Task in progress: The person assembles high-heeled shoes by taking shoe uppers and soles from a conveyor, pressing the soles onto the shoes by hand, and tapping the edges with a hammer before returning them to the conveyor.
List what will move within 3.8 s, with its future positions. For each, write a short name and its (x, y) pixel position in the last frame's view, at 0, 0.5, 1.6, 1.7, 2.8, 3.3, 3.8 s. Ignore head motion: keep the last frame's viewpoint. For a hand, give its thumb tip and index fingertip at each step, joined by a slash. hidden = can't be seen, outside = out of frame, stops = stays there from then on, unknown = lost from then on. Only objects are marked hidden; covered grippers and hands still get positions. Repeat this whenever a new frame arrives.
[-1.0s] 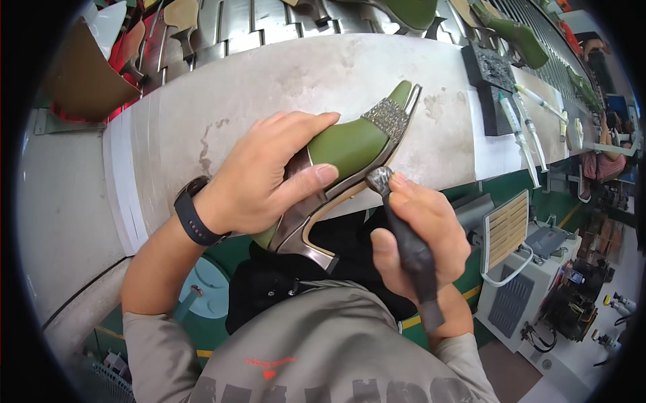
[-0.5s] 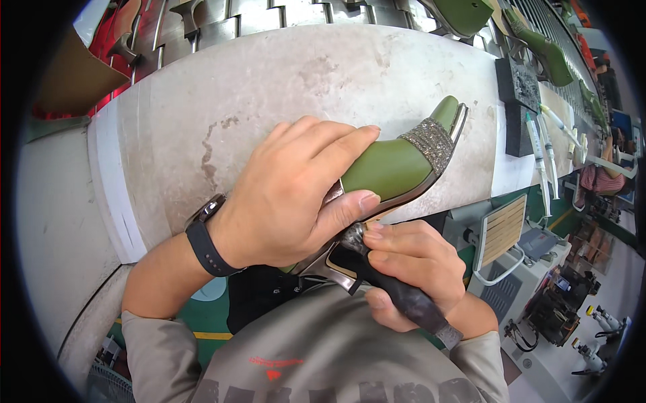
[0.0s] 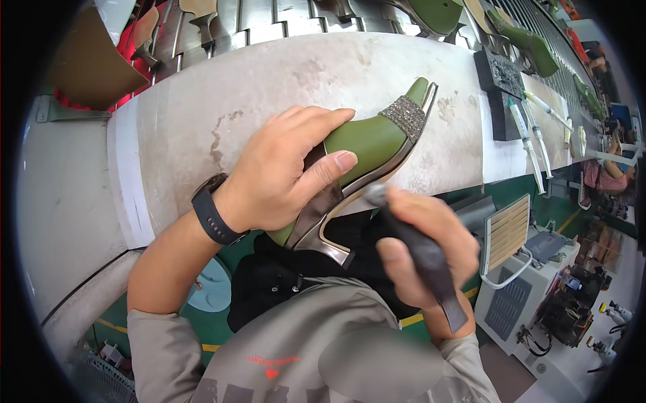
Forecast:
high-heeled shoe on green last: (348, 161) (351, 156) (453, 214) (443, 216) (295, 167) (288, 167) (296, 162)
dark metal cobbler's hammer: (424, 254) (457, 234) (565, 370) (571, 374) (433, 251) (429, 265) (406, 331)
left hand: (345, 158)/(350, 112) (371, 161)/(363, 96) (484, 233)/(576, 116) (480, 240)/(565, 111) (340, 230)/(316, 209) (319, 226)/(321, 214) (344, 227)/(323, 207)
right hand: (384, 241)/(404, 206) (420, 199)/(444, 171) outside/(562, 325) outside/(569, 327) (409, 253)/(403, 222) (381, 266)/(378, 238) (370, 329)/(367, 307)

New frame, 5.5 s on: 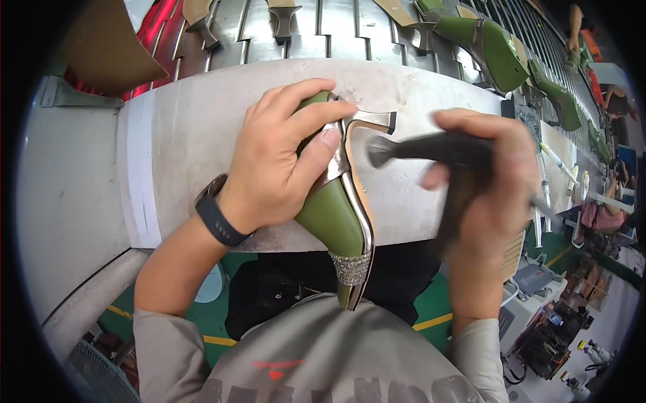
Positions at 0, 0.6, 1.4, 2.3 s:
high-heeled shoe on green last: (331, 193) (334, 200) (325, 192) (433, 127)
dark metal cobbler's hammer: (462, 166) (431, 179) (421, 173) (512, 191)
left hand: (318, 134)/(342, 100) (324, 136)/(344, 107) (311, 138)/(332, 107) (443, 185)/(439, 76)
right hand: (506, 134)/(465, 109) (493, 130)/(443, 130) (439, 132)/(412, 144) (401, 217)/(446, 148)

